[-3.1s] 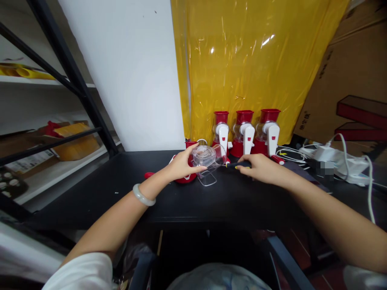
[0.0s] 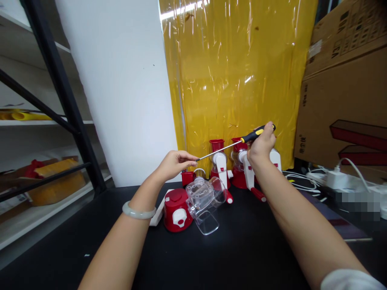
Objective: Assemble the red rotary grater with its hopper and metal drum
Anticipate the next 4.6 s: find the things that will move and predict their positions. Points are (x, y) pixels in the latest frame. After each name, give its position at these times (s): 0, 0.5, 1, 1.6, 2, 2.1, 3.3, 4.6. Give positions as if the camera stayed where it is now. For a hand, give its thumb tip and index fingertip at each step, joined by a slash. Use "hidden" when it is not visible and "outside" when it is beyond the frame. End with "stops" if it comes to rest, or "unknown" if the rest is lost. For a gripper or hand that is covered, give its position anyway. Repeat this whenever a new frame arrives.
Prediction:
black and yellow screwdriver: (242, 140) (239, 140) (250, 139) (275, 131) (250, 135) (243, 137) (233, 144) (225, 150)
clear plastic hopper housing: (206, 201) (206, 201) (207, 200) (205, 176) (184, 171) (178, 172) (177, 175) (175, 179)
left hand: (196, 163)/(198, 161) (195, 162)/(197, 156) (205, 212)/(198, 194) (202, 181)/(200, 159) (190, 177)/(184, 155) (187, 176)/(184, 157) (186, 182)/(188, 161) (180, 183)/(187, 164)
right hand: (274, 121)/(261, 130) (270, 121)/(257, 129) (278, 113)/(267, 125) (311, 113)/(294, 119) (282, 119)/(271, 126) (272, 122)/(262, 129) (260, 125)/(249, 133) (239, 130)/(238, 138)

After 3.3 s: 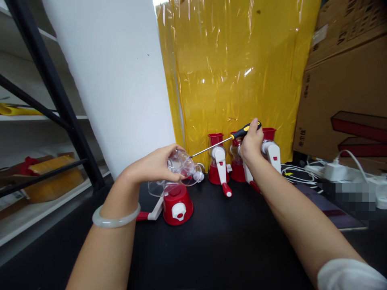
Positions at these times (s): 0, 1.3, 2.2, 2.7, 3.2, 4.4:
black and yellow screwdriver: (232, 137) (223, 144) stops
right hand: (260, 117)/(249, 126) (238, 123)/(238, 132) (238, 121)/(237, 130) (239, 121)/(237, 132) (241, 119)/(236, 131) (238, 126)/(236, 129)

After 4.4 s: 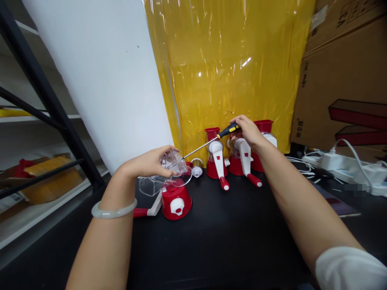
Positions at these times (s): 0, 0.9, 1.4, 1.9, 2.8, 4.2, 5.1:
black and yellow screwdriver: (218, 136) (218, 131) (218, 129) (225, 118) (214, 193) (206, 205) (206, 205)
clear plastic hopper housing: (169, 170) (171, 155) (171, 154) (137, 127) (158, 158) (171, 170) (175, 172)
left hand: (175, 173)/(180, 154) (173, 166)/(174, 141) (170, 164)/(173, 139) (153, 136)/(131, 109) (138, 160)/(148, 160) (178, 204)/(176, 187) (178, 203)/(178, 186)
right hand: (233, 119)/(232, 123) (236, 110)/(237, 123) (235, 111)/(235, 120) (260, 97)/(257, 99) (216, 214)/(217, 208) (161, 168)/(157, 149) (157, 160)/(167, 152)

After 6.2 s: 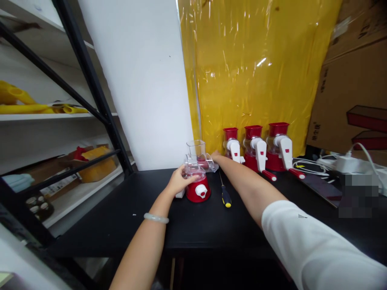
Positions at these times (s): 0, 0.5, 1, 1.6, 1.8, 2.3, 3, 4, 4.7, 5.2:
clear plastic hopper housing: (198, 161) (198, 160) (196, 160) (196, 160) (196, 159) (198, 159) (199, 159) (199, 159) (201, 158) (207, 152)
red grater base: (198, 189) (198, 189) (198, 189) (198, 189) (198, 189) (198, 189) (198, 189) (198, 189) (204, 189) (210, 180)
metal grating drum: (213, 164) (210, 149) (218, 150) (213, 162) (208, 163) (207, 163) (206, 164) (202, 164) (203, 162) (208, 156)
white crank handle with red grip: (180, 194) (180, 194) (180, 194) (180, 194) (180, 194) (180, 194) (180, 194) (180, 194) (184, 183) (181, 166)
left hand: (198, 176)/(194, 167) (198, 176)/(191, 166) (195, 174)/(180, 156) (193, 171)/(178, 163) (194, 172)/(178, 165) (195, 172)/(180, 166) (197, 174)/(181, 165) (181, 165)/(184, 163) (188, 185)/(187, 184) (182, 169)/(179, 165)
right hand: (206, 154)/(209, 153) (207, 147)/(209, 139) (219, 148)/(228, 149) (221, 152)/(215, 156) (216, 155)/(210, 163) (215, 157)/(215, 165) (213, 155)/(210, 161) (208, 170)/(207, 167) (208, 168)/(210, 166) (211, 162)/(215, 163)

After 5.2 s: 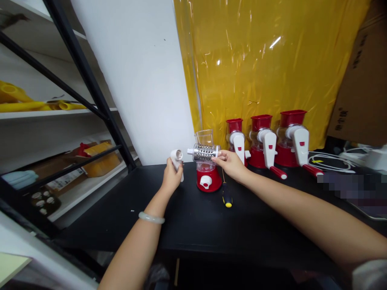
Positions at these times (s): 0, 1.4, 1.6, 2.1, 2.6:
left hand: (180, 165)/(178, 161) (185, 163)/(182, 151) (184, 162)/(182, 150) (185, 162)/(182, 151) (188, 163)/(184, 151)

